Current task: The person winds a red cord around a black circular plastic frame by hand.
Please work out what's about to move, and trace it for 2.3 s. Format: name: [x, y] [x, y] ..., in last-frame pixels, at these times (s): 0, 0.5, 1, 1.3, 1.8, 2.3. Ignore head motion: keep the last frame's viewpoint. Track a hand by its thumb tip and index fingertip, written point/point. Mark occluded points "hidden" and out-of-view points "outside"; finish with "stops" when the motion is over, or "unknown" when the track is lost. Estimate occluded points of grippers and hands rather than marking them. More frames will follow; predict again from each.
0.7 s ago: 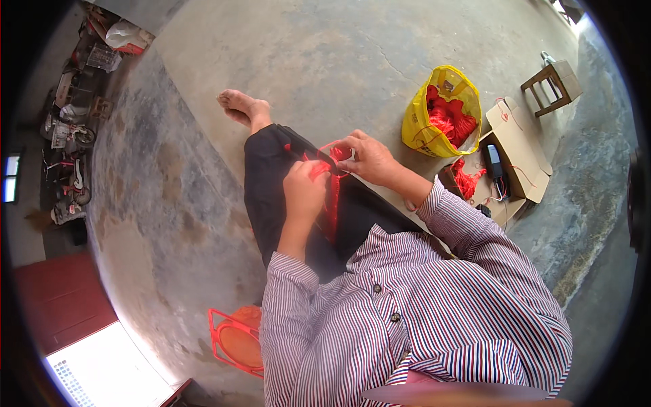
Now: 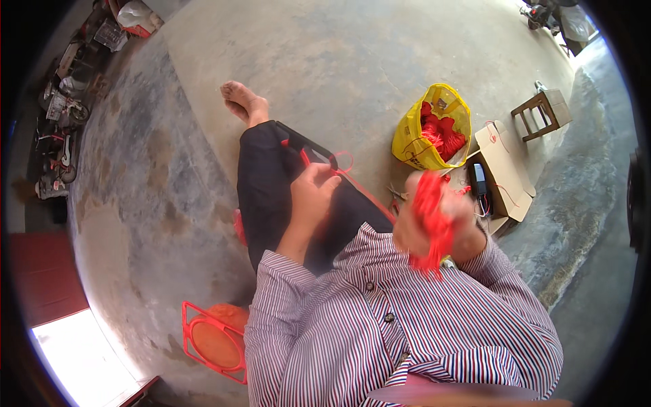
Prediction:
red cord bundle: [431, 219] [402, 178] [350, 208] [398, 187] [379, 168] [327, 167]
left hand: [336, 177]/[330, 170] [339, 175]/[333, 167] [341, 175]/[333, 165] [340, 165]/[322, 157] [318, 156]/[316, 157] [311, 145]/[317, 154]
right hand: [439, 212]/[401, 196] [409, 147]/[385, 154] [346, 206]/[339, 207] [403, 184]/[374, 177] [383, 175]/[376, 166] [334, 175]/[329, 146]

